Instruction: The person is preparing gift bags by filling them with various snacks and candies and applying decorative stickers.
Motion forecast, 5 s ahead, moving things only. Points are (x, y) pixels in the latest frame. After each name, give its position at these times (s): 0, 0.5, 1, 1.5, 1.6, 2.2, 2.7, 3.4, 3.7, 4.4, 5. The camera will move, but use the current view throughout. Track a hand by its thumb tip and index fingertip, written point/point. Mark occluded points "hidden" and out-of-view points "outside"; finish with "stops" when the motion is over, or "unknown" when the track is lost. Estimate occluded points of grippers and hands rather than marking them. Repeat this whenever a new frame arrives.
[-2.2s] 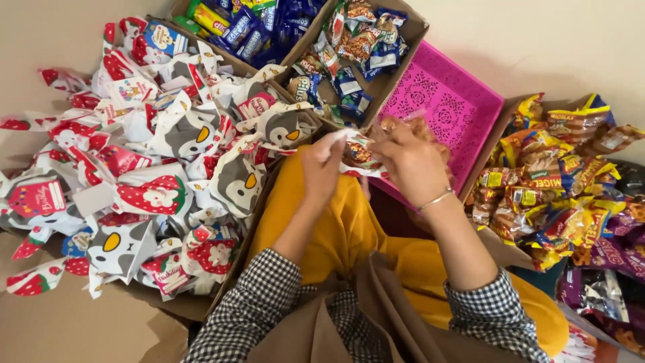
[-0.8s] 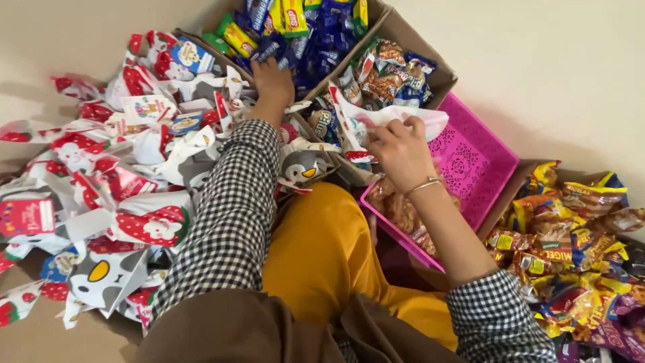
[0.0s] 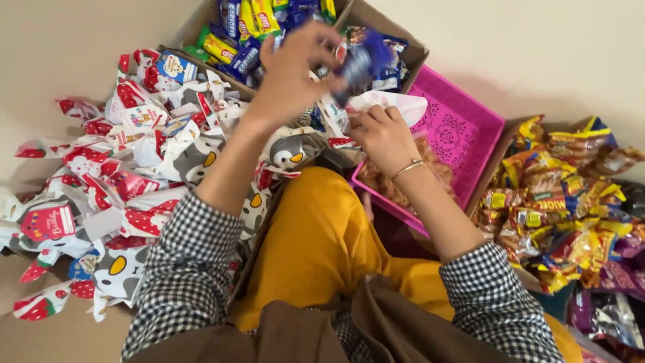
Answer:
white strawberry-print gift bag: (365, 119) (408, 216) (400, 320) outside outside outside outside outside outside outside outside
blue Goriorio cookie packet: (361, 63) (374, 204) (403, 303) (454, 357) outside outside outside outside outside outside outside
left hand: (347, 85)/(342, 80) (364, 213)/(365, 193) (392, 303)/(401, 278) (445, 333)/(431, 320) (463, 345)/(444, 332) outside outside outside outside outside outside
right hand: (356, 135)/(352, 130) (397, 226)/(394, 222) (424, 318)/(410, 314) outside outside outside outside outside outside outside outside

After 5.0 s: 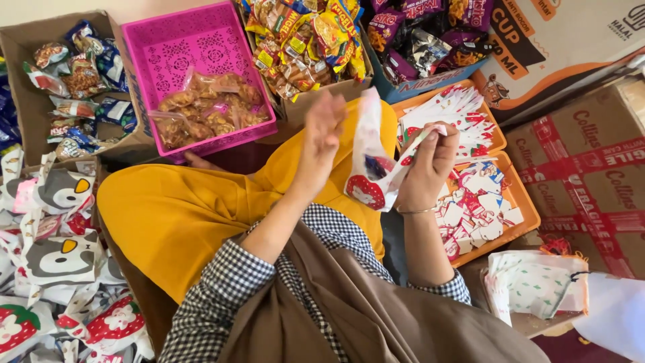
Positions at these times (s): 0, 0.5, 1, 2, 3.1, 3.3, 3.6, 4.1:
white strawberry-print gift bag: (371, 182) (374, 186) (353, 193) (343, 189) (331, 181) stops
pink Happy Birthday label: hidden hidden (462, 199) (474, 150) (429, 173) (425, 180) (406, 145) hidden
left hand: (332, 138)/(333, 93) (380, 144)/(378, 144) (360, 152)/(352, 156) (338, 149)/(347, 147) (349, 186)/(335, 155) (347, 182)/(338, 164) (344, 178)/(335, 169) (351, 179)/(342, 171)
right hand: (438, 133)/(434, 126) (462, 158)/(472, 141) (456, 207)/(460, 207) (470, 155)/(477, 140) (430, 138)/(446, 128) (420, 145)/(438, 134) (407, 154)/(429, 144) (409, 146)/(430, 143)

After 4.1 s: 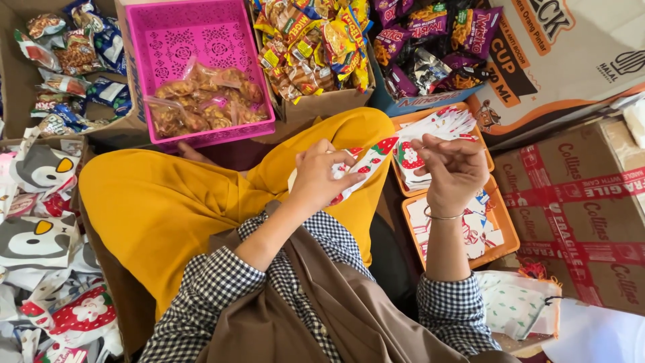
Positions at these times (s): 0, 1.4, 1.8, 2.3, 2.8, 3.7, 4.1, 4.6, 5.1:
white strawberry-print gift bag: (345, 176) (335, 172) (336, 164) (334, 168) (339, 176) (339, 176) (341, 186) (335, 194) (315, 178)
pink Happy Birthday label: hidden (412, 132) (379, 138) (361, 154) hidden hidden hidden hidden hidden
left hand: (363, 178)/(354, 169) (356, 175)/(350, 168) (366, 181)/(341, 129) (328, 142)/(329, 136) (350, 156)/(347, 150) (341, 151)/(329, 155) (338, 162)/(333, 159) (333, 144)/(329, 156) (288, 119)/(288, 128)
right hand: (424, 151)/(445, 149) (401, 144)/(416, 129) (403, 138)/(406, 138) (396, 138)/(395, 137) (346, 166)/(356, 151) (339, 165)/(349, 140) (346, 171)/(354, 160) (334, 181)/(332, 184) (355, 205)/(351, 224)

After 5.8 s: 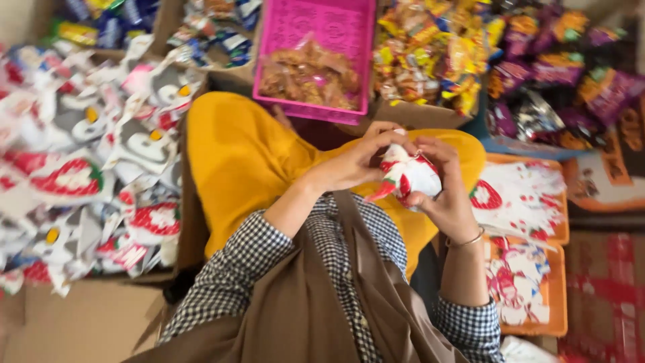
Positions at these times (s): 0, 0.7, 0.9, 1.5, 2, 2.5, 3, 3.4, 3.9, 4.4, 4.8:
white strawberry-print gift bag: (410, 176) (147, 132) (31, 136) (66, 128) stops
pink Happy Birthday label: hidden (149, 125) (20, 128) (60, 121) stops
white strawberry-print gift bag: (496, 197) (496, 197) (496, 197) (496, 197) (496, 197) (496, 197) (496, 197) (498, 206) (538, 199) (416, 114) (331, 108)
left hand: (397, 181)/(413, 148) (107, 129)/(88, 126) outside (45, 117)/outside (78, 122)/(9, 148) (154, 85)/(115, 85) (324, 169)/(322, 161) (335, 168)/(332, 164) (336, 162)/(332, 160) (413, 149)/(397, 112) (317, 109)/(307, 110)
right hand: (410, 202)/(420, 148) (252, 209)/(238, 193) (269, 214)/(256, 202) (284, 198)/(276, 190) (281, 196)/(276, 186) (291, 193)/(287, 182) (474, 155)/(471, 151) (495, 220)/(513, 222) (534, 211)/(547, 212) (413, 150)/(409, 143) (345, 108)/(347, 110)

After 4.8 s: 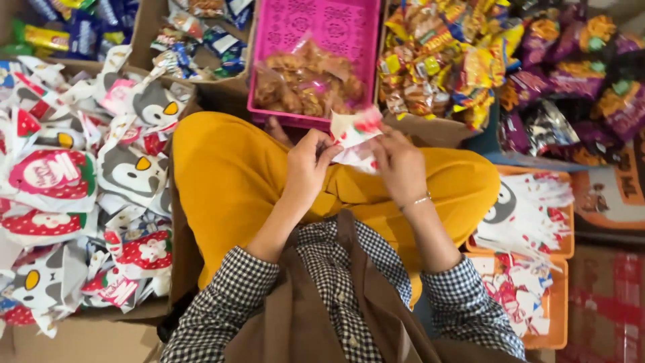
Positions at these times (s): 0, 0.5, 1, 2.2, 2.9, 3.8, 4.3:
white strawberry-print gift bag: (355, 141) (280, 101) (263, 93) (184, 95) (176, 87) (250, 125) (300, 127)
clear bag of brown crackers: hidden hidden (305, 65) (202, 89) hidden hidden hidden
blue and green snack packet: (227, 50) (227, 50) (227, 50) (219, 49) (228, 63) (282, 123) hidden
left hand: (342, 148)/(331, 149) (262, 98)/(250, 89) (253, 94)/(238, 86) (183, 100)/(175, 99) (184, 83)/(188, 96) (240, 130)/(244, 124) (311, 178)/(324, 150)
right hand: (372, 145)/(374, 144) (297, 85)/(303, 88) (297, 75)/(305, 55) (195, 42)/(187, 40) (206, 89)/(209, 49) (296, 169)/(284, 161) (330, 123)/(332, 133)

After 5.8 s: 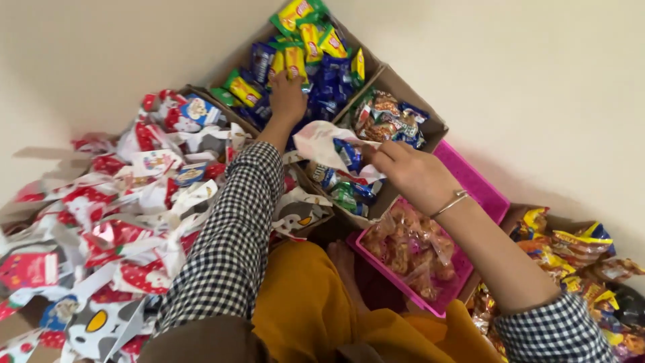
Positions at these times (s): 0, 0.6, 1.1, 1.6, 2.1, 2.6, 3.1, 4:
white strawberry-print gift bag: (335, 149) (346, 140) (381, 224) outside outside outside outside outside
yellow and green wafer packet: (294, 63) (308, 2) (443, 211) outside outside outside outside outside
left hand: (306, 95)/(302, 80) (318, 9)/outside (400, 222)/(406, 190) outside/(421, 319) outside outside outside outside
right hand: (380, 160)/(381, 166) (392, 167)/(383, 152) (421, 257)/(440, 238) outside outside outside outside outside

